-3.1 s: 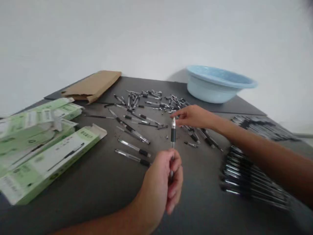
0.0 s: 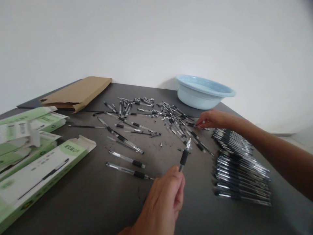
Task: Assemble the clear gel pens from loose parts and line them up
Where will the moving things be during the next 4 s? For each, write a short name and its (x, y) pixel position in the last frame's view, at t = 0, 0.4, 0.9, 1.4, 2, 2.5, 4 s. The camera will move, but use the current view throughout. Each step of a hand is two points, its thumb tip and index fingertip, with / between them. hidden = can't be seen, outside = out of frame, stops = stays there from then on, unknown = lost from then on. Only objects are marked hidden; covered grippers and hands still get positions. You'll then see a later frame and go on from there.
left hand: (178, 173)/(180, 199) (178, 176)/(178, 196) (176, 172)/(179, 196) (175, 172)/(179, 197) (172, 172)/(173, 191) (175, 170)/(177, 193) (176, 172)/(177, 194)
right hand: (200, 127)/(196, 128) (194, 116)/(191, 117) (190, 118)/(191, 117) (195, 119)/(189, 118) (185, 120)/(185, 119) (184, 118)/(186, 117) (183, 113)/(181, 112)

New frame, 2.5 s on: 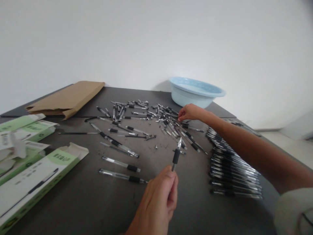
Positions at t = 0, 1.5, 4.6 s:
right hand: (178, 119)/(180, 117) (177, 114)/(175, 113) (184, 122)/(180, 119)

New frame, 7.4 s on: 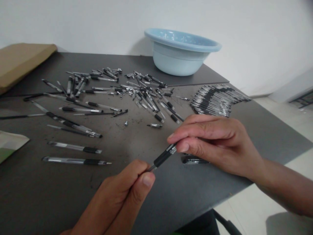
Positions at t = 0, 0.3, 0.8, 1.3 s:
clear gel pen with black grip: (152, 168) (153, 173) (152, 169) (154, 180)
clear pen cap with black clip: (173, 148) (181, 149) (175, 148) (188, 156)
left hand: (152, 171)/(150, 195) (152, 177)/(148, 200) (152, 174)/(145, 201) (151, 182)/(150, 204)
right hand: (178, 153)/(166, 144) (188, 155)/(167, 136) (183, 154)/(163, 144) (191, 163)/(177, 126)

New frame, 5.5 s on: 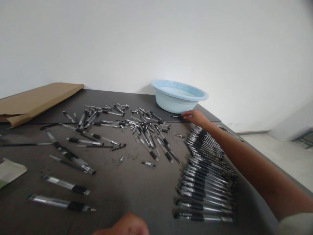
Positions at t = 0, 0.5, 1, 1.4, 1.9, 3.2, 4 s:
clear pen cap with black clip: (175, 117) (176, 117) hidden hidden hidden (171, 124) (171, 124)
clear gel pen barrel with black grip: hidden hidden hidden hidden hidden (149, 234) (137, 232)
right hand: (183, 118)/(182, 116) (184, 118)/(183, 116) (164, 126)/(162, 122) (143, 127)/(142, 127) (140, 127)/(143, 126) outside (141, 234)/(133, 214)

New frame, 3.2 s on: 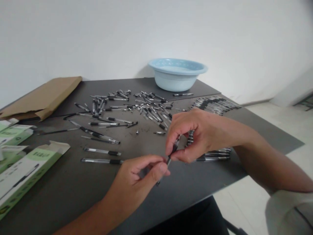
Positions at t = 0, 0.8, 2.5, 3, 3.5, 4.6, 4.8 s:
clear gel pen barrel with black grip: (168, 161) (160, 160) hidden hidden hidden (160, 158) (160, 158)
silver pen tip cone: hidden hidden hidden hidden (135, 109) (164, 126) (163, 128)
left hand: (165, 165)/(168, 173) (166, 162)/(169, 164) unknown
right hand: (176, 160)/(169, 157) (164, 155)/(156, 147) (133, 111)/(134, 110) (133, 113)/(133, 111) (134, 109)/(136, 109) (161, 128)/(160, 128) (161, 128)/(160, 126)

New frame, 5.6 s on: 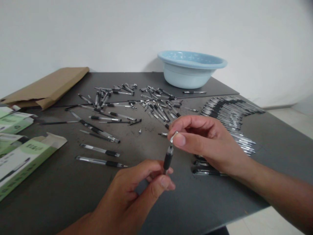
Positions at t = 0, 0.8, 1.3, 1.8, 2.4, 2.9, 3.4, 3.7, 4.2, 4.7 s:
silver pen tip cone: (174, 137) (175, 146) (172, 146) (165, 143) (169, 148) (165, 141) (166, 145) (167, 145) (165, 141) (163, 140)
left hand: (166, 176)/(173, 181) (168, 178)/(174, 186) (168, 175)/(175, 184) (166, 174)/(174, 185) (168, 178)/(176, 190) (165, 174)/(174, 188) (167, 177)/(175, 191) (167, 176)/(175, 191) (166, 171)/(173, 187) (165, 171)/(172, 185)
right hand: (170, 140)/(170, 138) (165, 170)/(169, 148) (163, 167)/(162, 147) (177, 131)/(146, 134) (167, 164)/(153, 149) (162, 152)/(151, 147) (165, 155)/(149, 154) (162, 153)/(151, 153) (162, 149)/(151, 145) (162, 148)/(153, 144)

